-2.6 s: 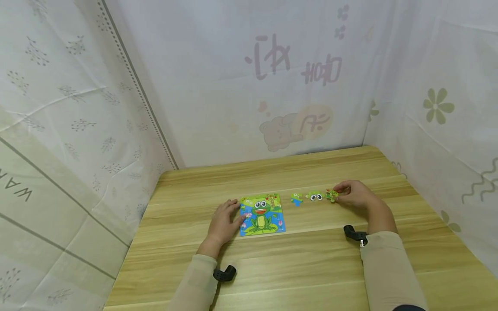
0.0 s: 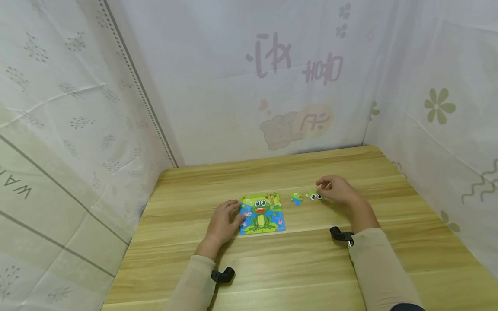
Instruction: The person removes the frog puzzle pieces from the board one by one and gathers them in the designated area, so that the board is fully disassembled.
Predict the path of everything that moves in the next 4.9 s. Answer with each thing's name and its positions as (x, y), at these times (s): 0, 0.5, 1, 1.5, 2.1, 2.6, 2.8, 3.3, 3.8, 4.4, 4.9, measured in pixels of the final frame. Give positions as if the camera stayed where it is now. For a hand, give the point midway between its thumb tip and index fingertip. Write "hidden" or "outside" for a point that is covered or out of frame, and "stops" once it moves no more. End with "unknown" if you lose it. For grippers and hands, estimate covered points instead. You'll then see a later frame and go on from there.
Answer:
right hand: (313, 190) (286, 192) (263, 203) (254, 210) (248, 213) (248, 214) (248, 214) (248, 210) (250, 212) (251, 211) (253, 210)

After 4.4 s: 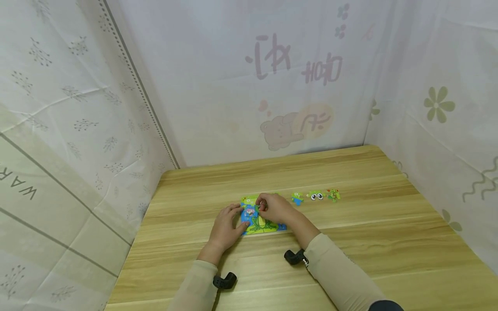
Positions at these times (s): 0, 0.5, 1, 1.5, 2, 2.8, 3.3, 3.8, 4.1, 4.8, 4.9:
blue puzzle piece with pink lotus: (250, 211) (253, 210) (258, 209) (265, 206) (275, 204) (289, 207) (293, 211) (295, 214) (295, 215) (299, 212) (300, 212)
right hand: (252, 211) (254, 210) (260, 208) (268, 206) (277, 205) (291, 208) (295, 211) (298, 214) (298, 214) (302, 214) (303, 214)

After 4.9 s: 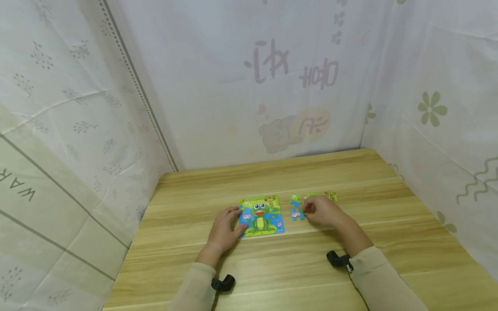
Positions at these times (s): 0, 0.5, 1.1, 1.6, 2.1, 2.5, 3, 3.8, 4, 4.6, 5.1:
right hand: (301, 216) (302, 216) (301, 216) (301, 215) (297, 212) (289, 207) (276, 208) (259, 215) stops

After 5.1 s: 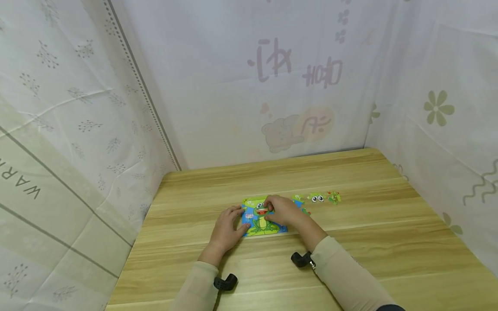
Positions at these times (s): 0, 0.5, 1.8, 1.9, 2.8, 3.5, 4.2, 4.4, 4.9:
puzzle piece with frog's red mouth: (262, 213) (262, 211) (262, 211) (262, 211) (266, 210) (278, 209) (292, 209) (296, 208) (310, 208)
right hand: (259, 214) (258, 214) (260, 213) (261, 213) (265, 211) (277, 211) (291, 210) (297, 209) (311, 210)

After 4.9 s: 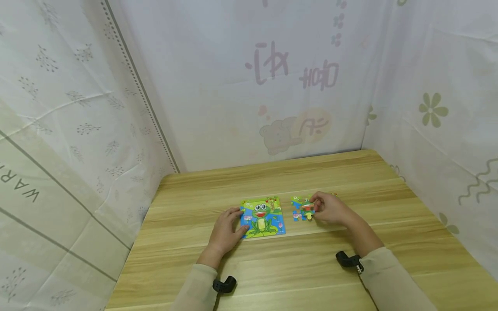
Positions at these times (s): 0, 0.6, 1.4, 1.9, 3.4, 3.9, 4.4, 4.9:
puzzle piece with frog's red mouth: (308, 209) (317, 212) (318, 214) (318, 214) hidden (319, 212) stops
right hand: (309, 211) (317, 215) (319, 216) (318, 216) (283, 209) (270, 216) stops

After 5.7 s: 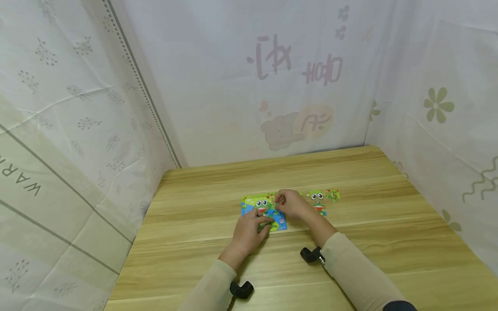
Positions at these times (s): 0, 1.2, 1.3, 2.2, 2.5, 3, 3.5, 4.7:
blue and green pond puzzle piece: (274, 213) (274, 211) (274, 211) (274, 211) (279, 209) (287, 206) (299, 206) (323, 206)
left hand: (268, 225) (268, 226) (268, 226) (268, 226) (268, 226) (267, 227) (260, 224) (239, 219)
right hand: (271, 207) (271, 206) (271, 206) (273, 205) (278, 202) (286, 201) (298, 201) (325, 200)

